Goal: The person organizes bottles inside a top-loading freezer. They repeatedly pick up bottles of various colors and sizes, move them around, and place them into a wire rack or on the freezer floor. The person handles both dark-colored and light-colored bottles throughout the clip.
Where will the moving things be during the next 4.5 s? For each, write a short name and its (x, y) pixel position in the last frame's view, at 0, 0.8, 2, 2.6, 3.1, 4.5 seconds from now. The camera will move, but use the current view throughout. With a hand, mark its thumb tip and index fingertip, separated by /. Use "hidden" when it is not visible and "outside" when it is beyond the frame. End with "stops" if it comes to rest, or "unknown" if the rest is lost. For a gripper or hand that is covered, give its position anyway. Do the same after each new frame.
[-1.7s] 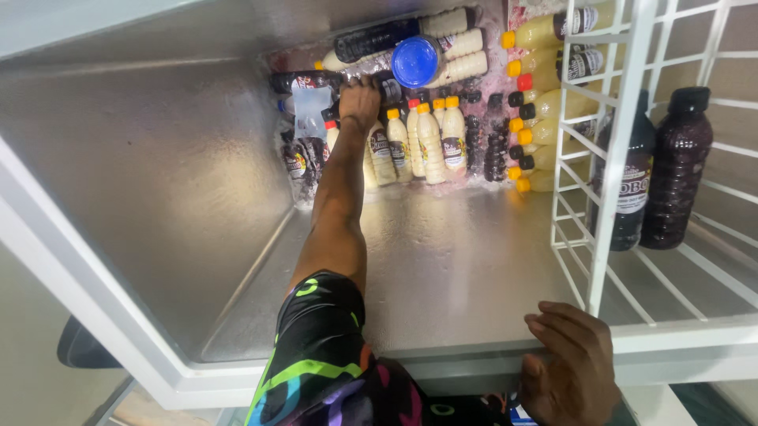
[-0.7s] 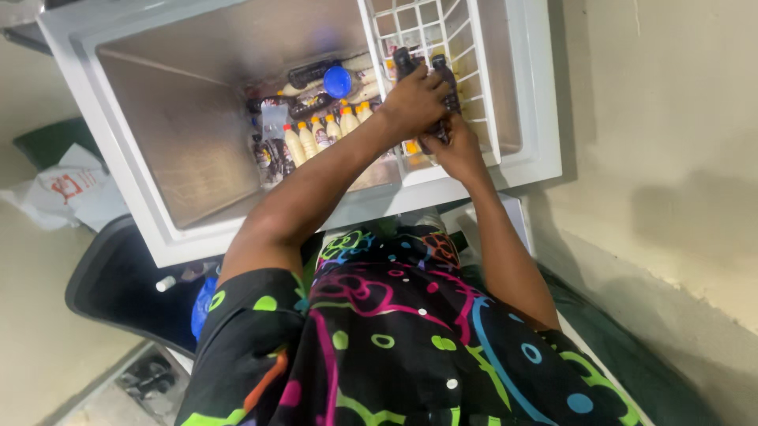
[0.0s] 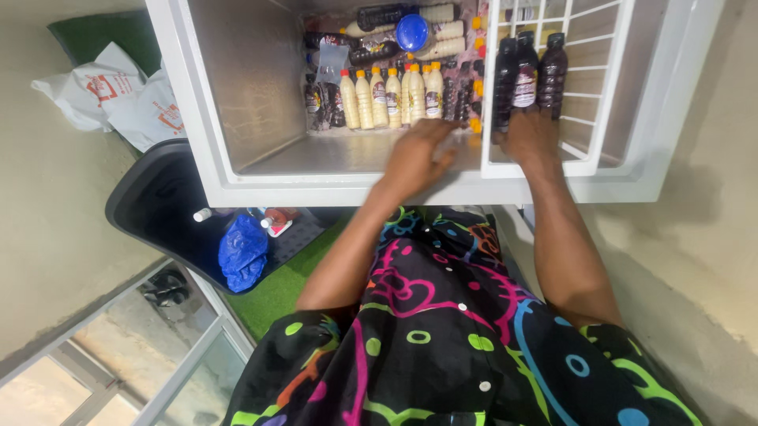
jar with blue lid: (411, 34) (411, 34) (388, 75) (383, 103) (350, 73) (350, 73)
dark drink bottle: (374, 53) (374, 53) (374, 53) (374, 53) outside (570, 37)
left hand: (452, 154)/(459, 121) (438, 79)/(432, 51) (381, 107)/(368, 66) (376, 105)/(377, 90) (424, 78)/(413, 58) (496, 89)/(497, 60)
right hand: (499, 136)/(518, 121) (490, 125)/(502, 118) (498, 134)/(502, 129) (496, 123)/(499, 122) (484, 179)/(492, 173) (537, 71)/(548, 62)

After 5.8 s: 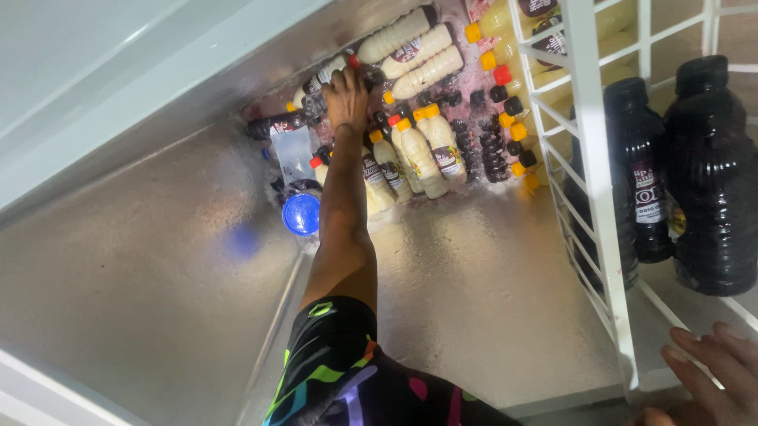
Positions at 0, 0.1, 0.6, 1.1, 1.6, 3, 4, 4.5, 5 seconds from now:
white wire basket: (651, 178) (651, 178) (651, 178) (651, 178) (651, 178) (287, 324) (286, 245) stops
dark drink bottle: (592, 207) (592, 207) (592, 207) (592, 207) (592, 207) (592, 207) (281, 308) (283, 269) (283, 269)
dark drink bottle with red label: (338, 92) (336, 101) (335, 46) (369, 164) (466, 73) (324, 238) stops
yellow bottle with black cap: hidden hidden hidden hidden hidden (552, 241) (552, 241) (552, 241) (553, 106)
left hand: (356, 95)/(352, 81) (354, 97)/(348, 85) (354, 92)/(324, 76) (497, 418)/(451, 376) (567, 165)/(493, 130) (336, 367)/(284, 381) (346, 331)/(288, 321) (339, 367)/(324, 371) (343, 388)/(303, 394)
right hand: (643, 405)/(678, 363) (643, 402)/(672, 360) (609, 390)/(637, 344) (556, 354)/(554, 326) (695, 258)/(708, 232) (411, 379)/(407, 359) (404, 379)/(395, 355) (470, 298)/(469, 269) (500, 151)/(487, 134)

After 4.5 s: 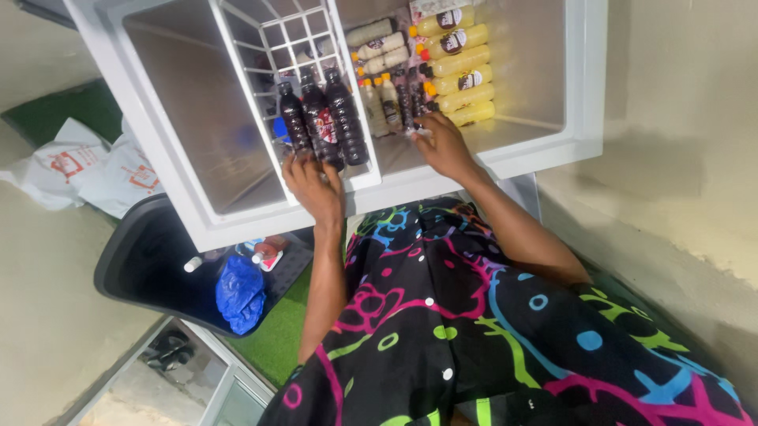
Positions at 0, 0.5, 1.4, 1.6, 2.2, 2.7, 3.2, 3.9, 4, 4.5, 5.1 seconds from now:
yellow bottle with black cap: (464, 98) (476, 74) (463, 74) (443, 91) (335, 120) (312, 121) stops
yellow bottle with orange cap: (461, 82) (461, 82) (461, 82) (461, 82) (461, 82) (461, 82) (461, 82) (493, 72) (495, 70) (473, 115) (354, 130)
left hand: (325, 162)/(316, 155) (329, 151)/(305, 143) (341, 155)/(317, 144) (341, 163)/(321, 147) (316, 171)/(305, 146) (296, 154)/(297, 157) (281, 177)/(285, 188) (295, 159)/(289, 158) (297, 159)/(289, 158) (325, 174)/(306, 161) (337, 178)/(316, 164)
right hand: (416, 137)/(417, 121) (446, 107)/(439, 98) (479, 88)/(478, 71) (480, 92)/(477, 75) (333, 91)/(326, 66) (417, 137)/(409, 129) (467, 86)/(471, 73) (458, 96)/(457, 88) (461, 90)/(467, 82) (505, 115)/(502, 98) (354, 93)/(350, 74)

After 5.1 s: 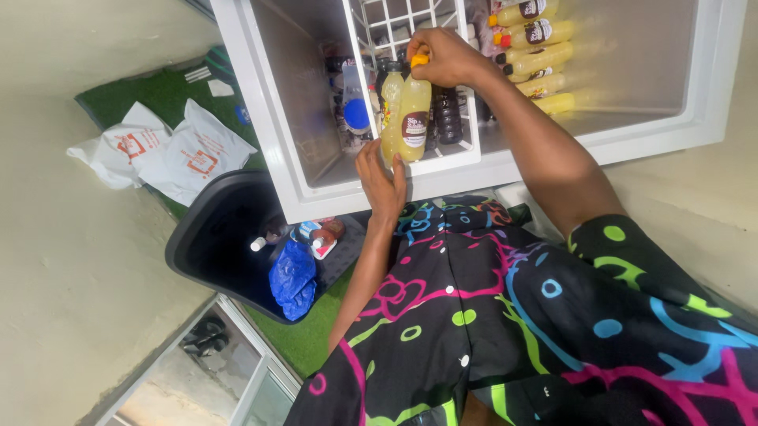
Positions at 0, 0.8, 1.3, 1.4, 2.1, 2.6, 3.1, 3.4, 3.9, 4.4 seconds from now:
yellow bottle with orange cap: (412, 112) (397, 105) stops
yellow bottle with black cap: (540, 59) (540, 59) (537, 60) (538, 65) (498, 96) (419, 114) (427, 88) stops
yellow bottle with red cap: (537, 33) (537, 33) (537, 33) (537, 33) (537, 33) (537, 33) (537, 33) (537, 33) (536, 23) (544, 47)
left hand: (396, 156)/(378, 140) (377, 142)/(351, 137) (381, 129)/(358, 130) (384, 130)/(361, 129) (389, 149)/(368, 140) (394, 151)/(370, 137) (382, 143)/(354, 134) (374, 138)/(346, 133) (376, 128)/(349, 127) (383, 131)/(361, 125)
right hand: (418, 75)/(416, 56) (530, 98)/(537, 85) (505, 87)/(500, 83) (510, 89)/(506, 85) (523, 79)/(527, 62) (408, 70)/(418, 51) (501, 92)/(509, 80) (510, 78)/(518, 62) (503, 52)/(498, 43) (563, 46)/(573, 27)

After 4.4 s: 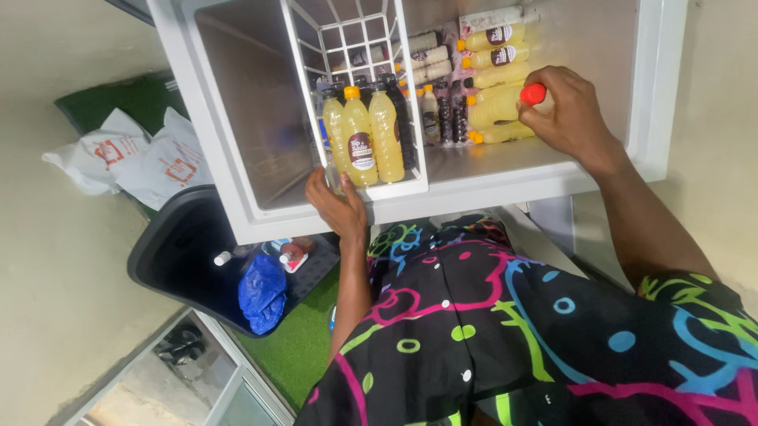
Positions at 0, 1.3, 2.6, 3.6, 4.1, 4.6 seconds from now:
yellow bottle with red cap: (503, 104) (405, 133) (437, 123) stops
yellow bottle with orange cap: (503, 133) (503, 133) (532, 133) (420, 142) (399, 145) (399, 129)
left hand: (343, 174)/(321, 167) (355, 187)/(333, 174) (356, 167)/(334, 162) (383, 187)/(365, 171) (377, 183)/(354, 168) (354, 172)/(335, 166)
right hand: (524, 103)/(534, 86) (401, 164)/(413, 140) (507, 151)/(507, 148) (420, 104)/(425, 89) (411, 170)/(415, 156) (502, 133)/(510, 124)

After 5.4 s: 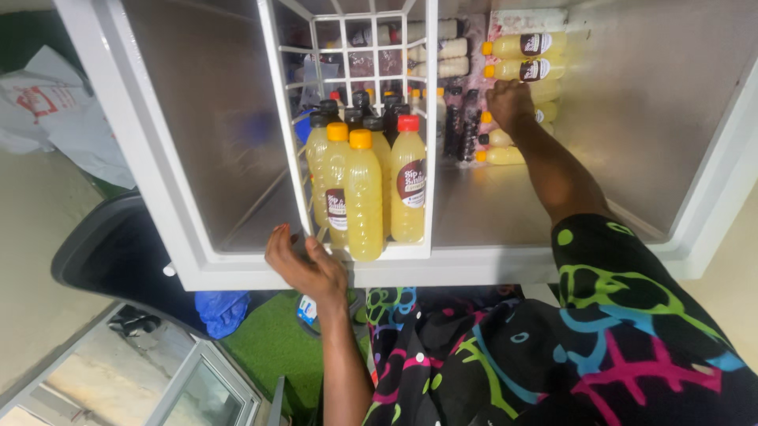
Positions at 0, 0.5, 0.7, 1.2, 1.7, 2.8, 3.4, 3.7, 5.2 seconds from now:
yellow bottle with orange cap: (364, 196) (364, 196) (364, 196) (364, 196) (387, 217) (593, 177) (574, 56) (573, 53) (543, 154)
yellow bottle with black cap: (535, 92) (546, 188) (499, 255) (367, 200) (338, 204) (334, 186) (334, 186) (334, 186) (340, 164)
left hand: (310, 241)/(288, 228) (342, 259)/(321, 243) (345, 255)/(329, 236) (351, 258)/(331, 230) (354, 241)/(319, 221) (566, 174)/(554, 156) (544, 64)/(538, 58) (537, 70)/(541, 58) (368, 183)/(326, 175)
right hand: (495, 99)/(497, 93) (585, 204)/(590, 188) (542, 272)/(542, 244) (340, 159)/(341, 147) (389, 239)/(405, 208) (599, 205)/(608, 162) (696, 167)/(722, 146) (704, 155)/(726, 139) (418, 238)/(418, 221)

